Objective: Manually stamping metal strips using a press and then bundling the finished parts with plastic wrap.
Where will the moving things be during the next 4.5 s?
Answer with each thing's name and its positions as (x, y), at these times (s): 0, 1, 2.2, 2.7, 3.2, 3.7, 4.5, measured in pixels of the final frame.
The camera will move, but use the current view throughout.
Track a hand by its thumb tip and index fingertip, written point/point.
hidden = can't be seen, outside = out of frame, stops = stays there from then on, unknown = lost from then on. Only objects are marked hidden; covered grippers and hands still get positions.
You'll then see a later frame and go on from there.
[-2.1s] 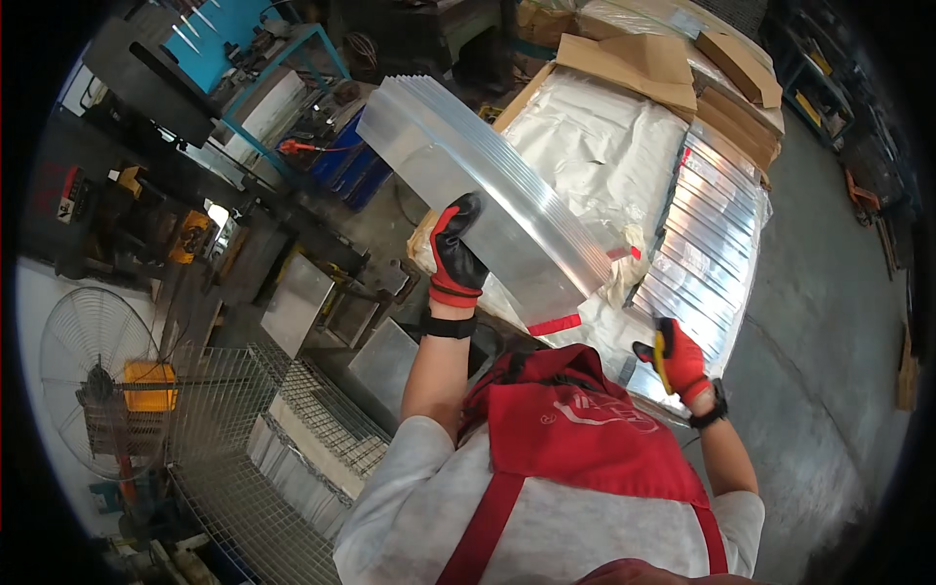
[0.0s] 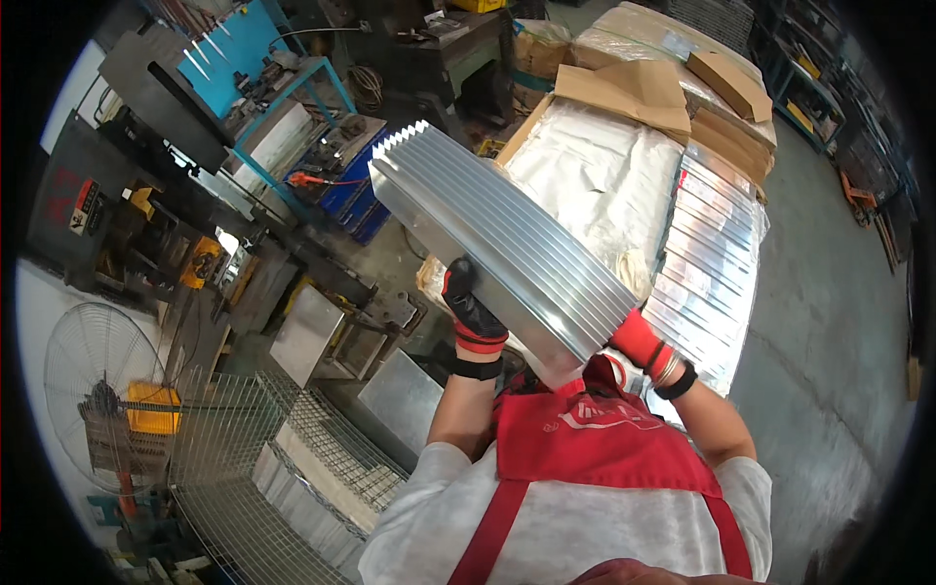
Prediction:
stack of metal strips: (500, 249) (537, 256) (580, 294) (486, 280) (457, 268) (461, 262) (461, 256)
plastic wrap with red label: (585, 339) hidden (562, 124) (593, 215) stops
left hand: (452, 274)/(471, 241) (499, 296)/(506, 301) (529, 296)/(545, 295) (479, 298)/(490, 292) (457, 282)/(460, 279) (453, 281)/(459, 277) (457, 280)/(456, 291)
right hand: (599, 327)/(597, 313) (546, 203)/(525, 202) (561, 71)/(546, 66) (621, 207)/(627, 199) (603, 284)/(598, 262) (509, 293)/(515, 284) (513, 304)/(513, 290)

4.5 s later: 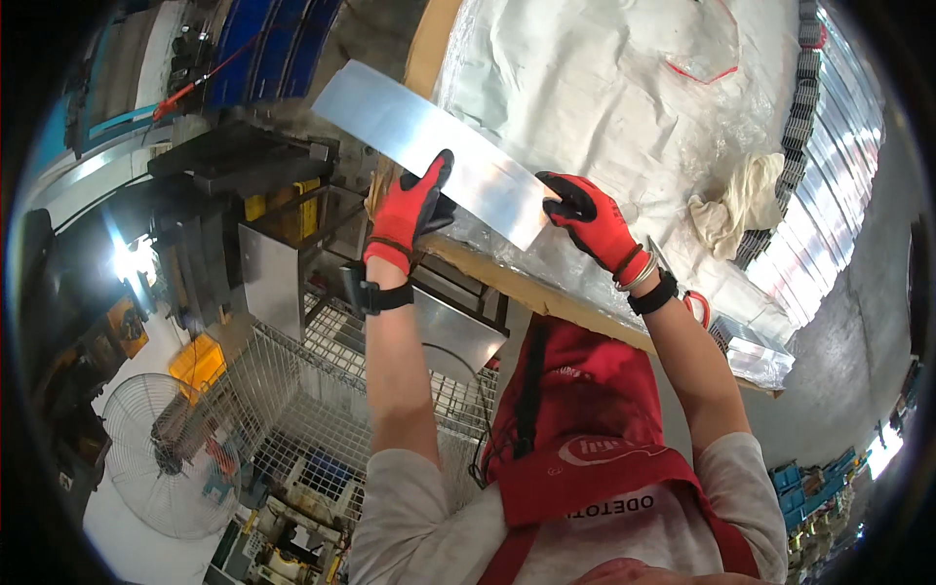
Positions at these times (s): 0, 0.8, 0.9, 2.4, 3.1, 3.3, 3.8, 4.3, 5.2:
stack of metal strips: (752, 352) (752, 352) (752, 352) (752, 352) (752, 352) (752, 352) (748, 355) (715, 331) (732, 323)
clear plastic wrap: hidden hidden hidden hidden hidden hidden (754, 374) (728, 343) (741, 339)
left hand: (442, 171)/(445, 180) (463, 181)/(473, 174) (466, 184)/(475, 175) (651, 258)/(640, 256) (666, 329)/(694, 290) (659, 363)/(683, 333) (701, 357)/(716, 311) (713, 353)/(720, 290) (717, 356)/(737, 295)
right hand: (554, 209)/(551, 177) (497, 179)/(509, 125) (496, 184)/(507, 126) (806, 469)/(807, 444) (704, 550)/(711, 525) outside (794, 419)/(797, 399) (773, 347)/(775, 341) (788, 351)/(783, 342)

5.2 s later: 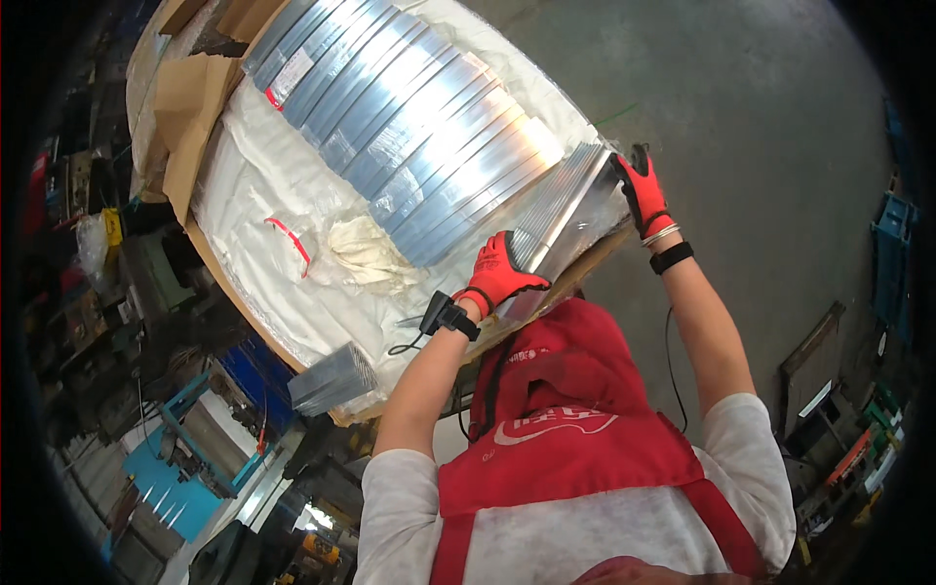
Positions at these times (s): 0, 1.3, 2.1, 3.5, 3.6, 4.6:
stack of metal strips: (560, 227) (496, 239) (306, 340) (337, 343) (339, 341) (345, 351)
clear plastic wrap: (553, 241) (480, 319) (330, 451) (359, 446) (361, 443) (343, 398)
left hand: (543, 284)/(505, 232) (441, 362)/(471, 328) (378, 481)/(307, 448) (384, 477)/(355, 438) (384, 474)/(350, 435) (363, 455)/(358, 429)
right hand: (613, 162)/(627, 149) (579, 215)/(506, 204) (386, 447)/(355, 444) (427, 449)/(430, 433) (421, 440)/(425, 422) (343, 358)/(357, 355)

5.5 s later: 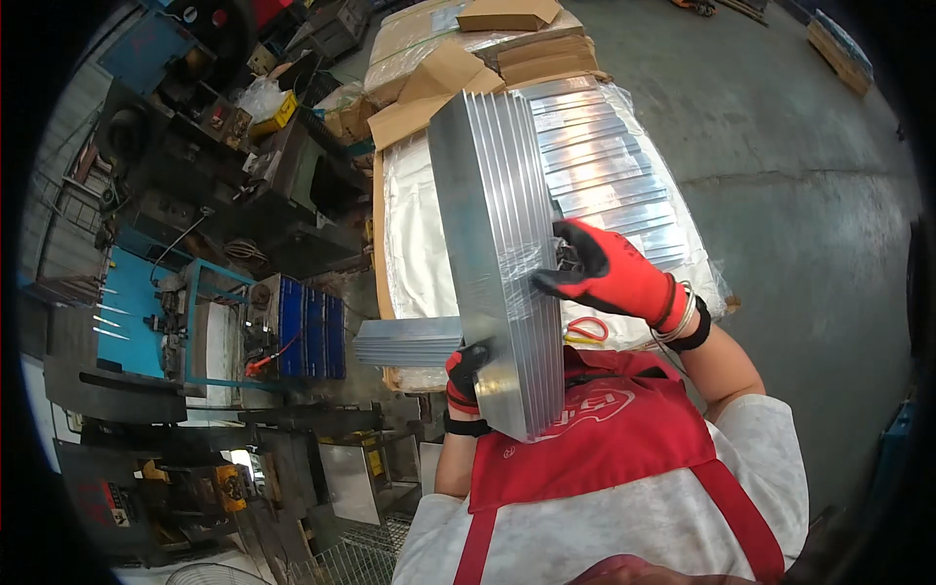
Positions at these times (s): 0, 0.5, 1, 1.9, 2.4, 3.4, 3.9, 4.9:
stack of metal strips: (500, 263) (558, 250) (531, 232) (565, 220) (559, 313) (549, 254) (540, 280) (437, 302)
clear plastic wrap: (524, 271) (566, 301) (574, 250) (550, 249) (474, 229) (584, 252) (592, 221) hidden
left hand: (468, 351)/(493, 324) (498, 359)/(521, 315) (543, 337)/(512, 253) (581, 338)/(518, 275) (564, 324)/(530, 271) (535, 331)/(549, 295) (516, 327)/(557, 313) (461, 324)/(455, 309)
right hand: (562, 265)/(553, 230) (552, 246)/(544, 240) (635, 199)/(616, 198) (520, 263)/(522, 248) (490, 263)/(483, 239) (602, 280)/(599, 211) (624, 203)/(624, 192) (674, 283)/(683, 286)

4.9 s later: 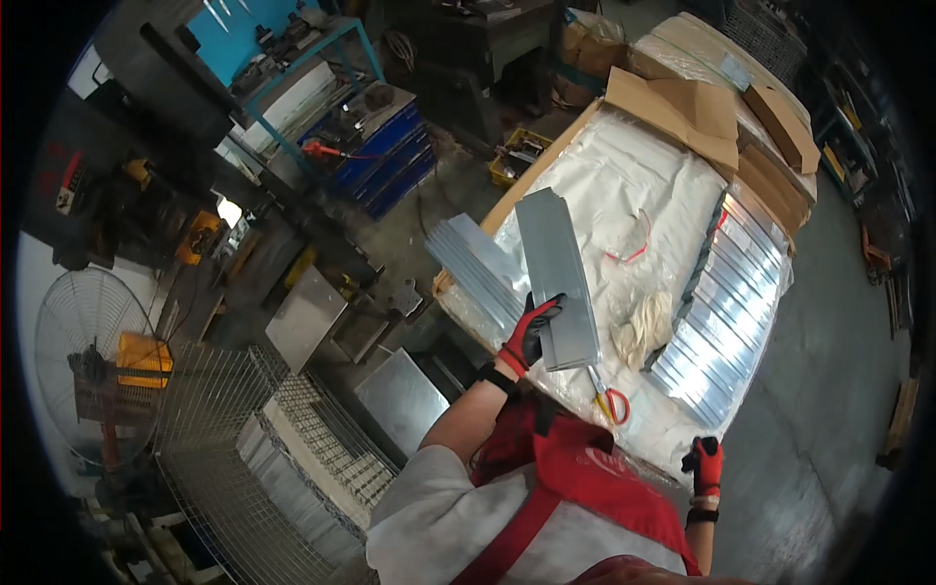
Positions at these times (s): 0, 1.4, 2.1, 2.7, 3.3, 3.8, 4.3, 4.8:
stack of metal strips: (557, 278) (526, 224) stops
left hand: (555, 312)/(557, 293) (601, 344)/(594, 306) (608, 317)/(600, 305) (600, 340)/(599, 324) (558, 389)/(577, 363) (497, 473)/(488, 456) (433, 509)/(422, 515) (416, 510)/(422, 511)
right hand: (698, 440)/(700, 448) (663, 399)/(659, 403) (684, 393)/(679, 382) (647, 397)/(645, 384) (587, 452)/(575, 444) (552, 442)/(551, 446) (549, 443)/(561, 424) (463, 448)/(483, 428)

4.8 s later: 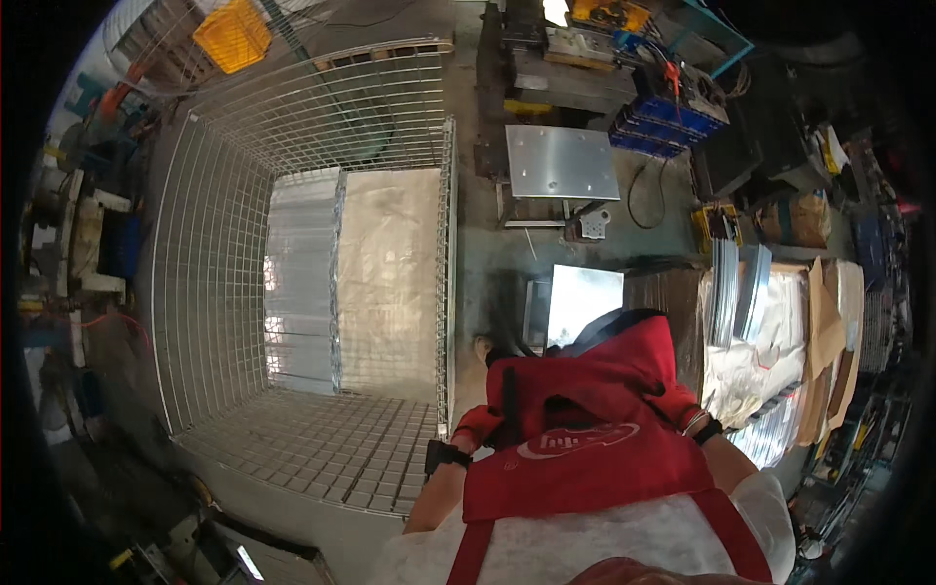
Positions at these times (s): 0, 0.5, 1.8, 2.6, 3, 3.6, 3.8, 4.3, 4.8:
stack of metal strips: (722, 292) (722, 292) (722, 292) (707, 299) (714, 298) (708, 291) (713, 297) (771, 277) (654, 177)
left hand: (503, 416)/(497, 418) (524, 372)/(519, 367) (696, 288)/(697, 304) (706, 299)/(705, 301) (719, 297)/(716, 301) (711, 297)/(713, 304) (719, 300)/(719, 303) (767, 288)/(759, 271) (646, 169)/(652, 173)
right hand: (645, 399)/(659, 393) (655, 326)/(662, 329) (729, 311)/(733, 312) (718, 317)/(713, 310) (726, 316)/(716, 305) (720, 307)/(711, 299) (722, 317)/(717, 306) (772, 314)/(764, 298) (673, 194)/(663, 175)

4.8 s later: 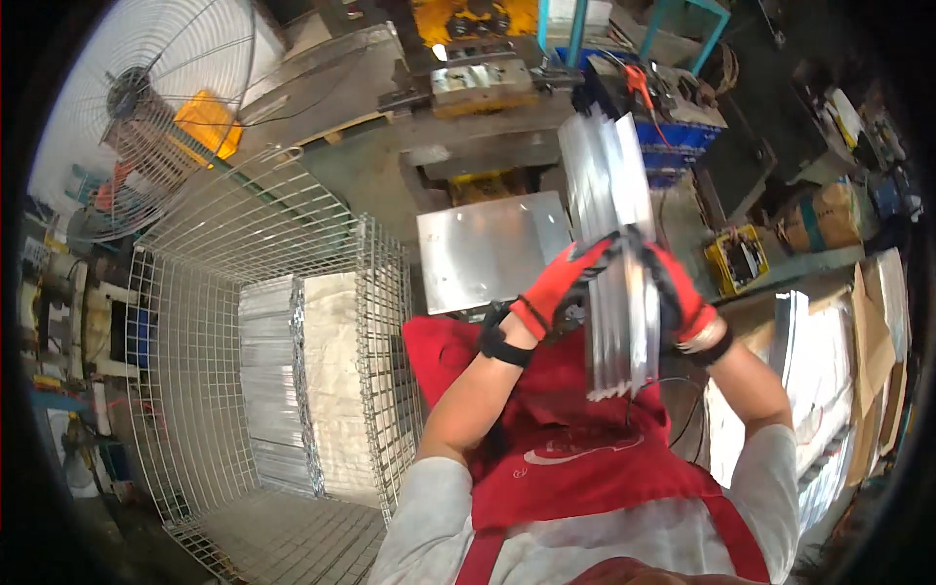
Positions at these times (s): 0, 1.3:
stack of metal strips: (616, 252) (521, 252)
left hand: (599, 245)/(615, 243) (493, 321)/(462, 300)
right hand: (648, 274)/(631, 245) (535, 260)/(569, 236)

